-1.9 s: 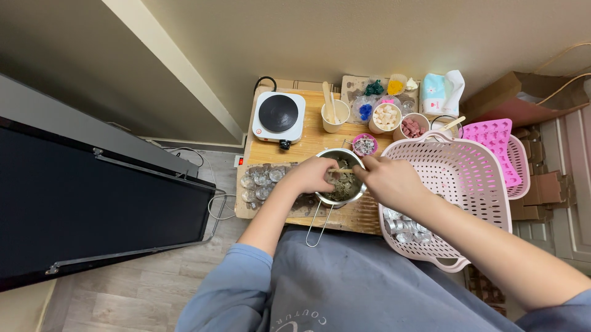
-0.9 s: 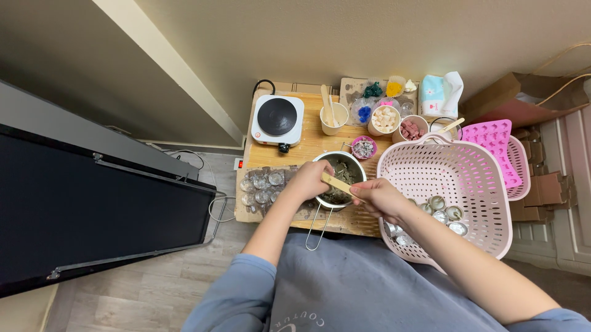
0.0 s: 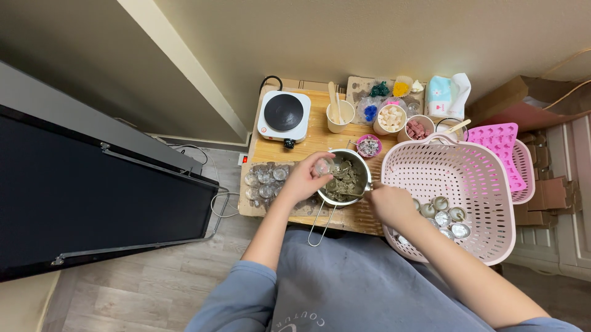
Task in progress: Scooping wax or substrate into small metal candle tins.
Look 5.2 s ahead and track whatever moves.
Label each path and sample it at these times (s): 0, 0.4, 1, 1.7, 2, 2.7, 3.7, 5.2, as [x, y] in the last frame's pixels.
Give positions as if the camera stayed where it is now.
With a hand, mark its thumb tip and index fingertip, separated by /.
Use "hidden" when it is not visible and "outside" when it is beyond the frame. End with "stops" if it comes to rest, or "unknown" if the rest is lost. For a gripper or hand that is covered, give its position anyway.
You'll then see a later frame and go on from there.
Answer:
wooden craft stick: [356, 195] [357, 173] [352, 174] [346, 186] [346, 186] [358, 170] [350, 190] [353, 193]
clear tealight cup: [322, 167] [327, 176] [337, 185] [330, 174] [330, 173] [330, 171] [329, 184] [340, 202]
left hand: [330, 180]/[332, 159] [338, 192]/[334, 179] [330, 197]/[341, 187] [335, 183]/[338, 176] [333, 179]/[338, 171] [343, 182]/[327, 161] [344, 204]/[344, 169] [342, 223]/[352, 200]
right hand: [373, 201]/[367, 200] [382, 179]/[373, 170] [371, 183]/[368, 180] [362, 191]/[356, 199] [362, 194]/[354, 199] [377, 182]/[367, 185] [361, 205]/[354, 188] [384, 186]/[370, 181]

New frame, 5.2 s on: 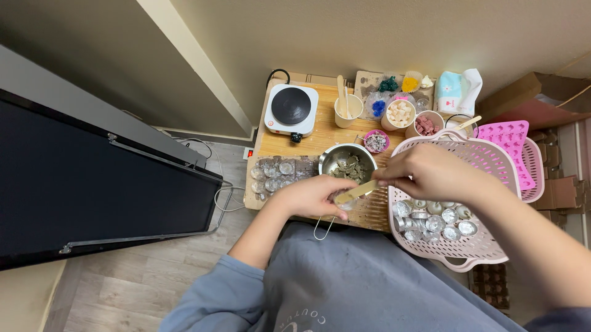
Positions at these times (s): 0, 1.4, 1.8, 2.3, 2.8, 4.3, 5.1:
wooden craft stick: [358, 191] [360, 187] [356, 184] [364, 178] [357, 184] [354, 186] [358, 171]
clear tealight cup: [344, 200] [336, 187] [337, 178] [335, 172] [337, 182] [336, 176] [282, 189]
left hand: [347, 221]/[357, 199] [338, 203]/[352, 178] [340, 196]/[347, 171] [341, 187]/[347, 162] [340, 203]/[351, 177] [342, 195]/[344, 169] [290, 192]/[278, 180]
right hand: [390, 185]/[376, 180] [391, 196]/[377, 179] [379, 188]/[374, 185] [387, 182]/[379, 185] [382, 188]/[376, 183] [375, 192]/[369, 193] [379, 185]/[370, 174]

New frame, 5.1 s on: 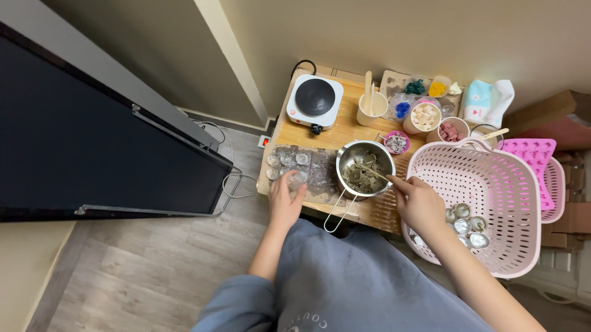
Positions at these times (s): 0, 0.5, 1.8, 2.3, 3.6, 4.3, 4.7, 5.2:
wooden craft stick: [376, 173] [373, 180] [414, 190] [480, 225] [431, 197] [449, 191] [407, 174] [382, 185]
tealight cup with gray-green wax: hidden hidden hidden hidden [419, 191] [380, 180] [364, 179] [363, 177]
left hand: [306, 185]/[295, 172] [315, 177]/[304, 158] [362, 178]/[354, 158] [415, 210]/[419, 200] [422, 200]/[417, 183] [389, 191]/[389, 171] [382, 186]/[381, 177] [376, 190]/[378, 169]
right hand: [396, 191]/[388, 178] [391, 199]/[383, 184] [428, 210]/[422, 202] [484, 242]/[474, 236] [433, 210]/[425, 214] [447, 202]/[442, 199] [412, 190]/[405, 192] [394, 192]/[394, 201]

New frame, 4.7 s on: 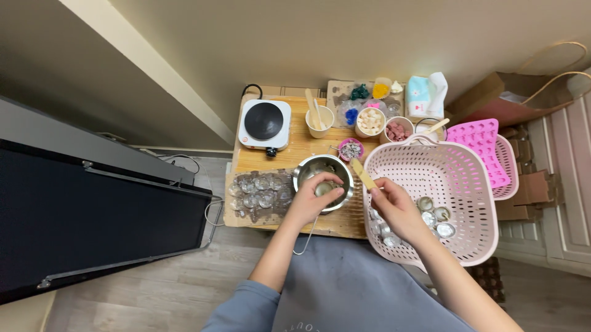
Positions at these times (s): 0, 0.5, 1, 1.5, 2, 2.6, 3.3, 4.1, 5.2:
wooden craft stick: [365, 176] [343, 192] [343, 196] [342, 198] [342, 200] [338, 194] [339, 193] [339, 189] [342, 187]
left hand: [342, 194]/[340, 184] [337, 199]/[335, 178] [334, 195]/[331, 185] [331, 198]/[331, 187] [327, 199]/[332, 193] [327, 198]/[331, 188] [320, 192]/[327, 175] [320, 188]/[326, 181] [331, 193]/[328, 180]
right hand: [373, 191]/[367, 194] [354, 197]/[358, 205] [352, 201]/[364, 209] [348, 203]/[358, 213] [353, 209]/[354, 211] [345, 198]/[357, 205] [346, 198]/[357, 205] [356, 198]/[354, 194] [354, 196]/[361, 197]

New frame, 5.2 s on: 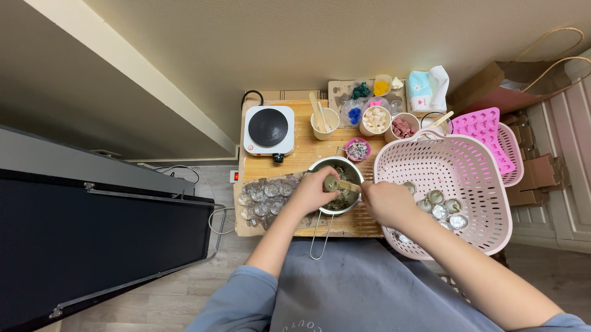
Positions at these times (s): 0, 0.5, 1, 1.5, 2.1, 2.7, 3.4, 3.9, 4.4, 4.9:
wooden craft stick: [350, 186] [347, 192] [344, 194] [340, 195] [342, 201] [342, 198] [340, 194] stops
right hand: [363, 195]/[370, 195] [358, 198]/[358, 208] [352, 198]/[365, 215] [346, 203]/[358, 217] [347, 206]/[360, 219] [346, 202]/[359, 216] [344, 198]/[357, 212] stops

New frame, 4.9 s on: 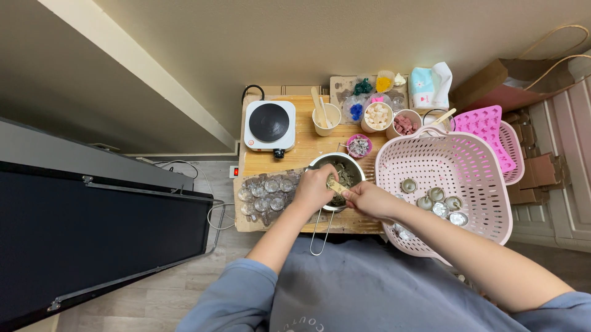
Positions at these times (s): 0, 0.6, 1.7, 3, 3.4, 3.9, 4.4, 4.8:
wooden craft stick: [340, 188] [340, 187] [345, 178] [341, 188] [342, 183] [335, 175] [341, 176] [343, 178]
tealight cup with gray-green wax: [330, 182] [330, 182] [328, 177] [327, 175] [324, 180] [313, 173] stops
left hand: [332, 186]/[335, 178] [332, 185]/[336, 177] [321, 185]/[329, 172] [337, 187]/[330, 165] [342, 194]/[334, 177] [330, 180]/[314, 164] [331, 181]/[323, 165] [332, 181]/[323, 167]
right hand: [342, 193]/[354, 209] [343, 191]/[354, 200] [359, 187]/[362, 182] [346, 190]/[355, 184] [352, 184]/[357, 178] [353, 184]/[348, 176] [360, 190]/[354, 177] [361, 189]/[357, 179]

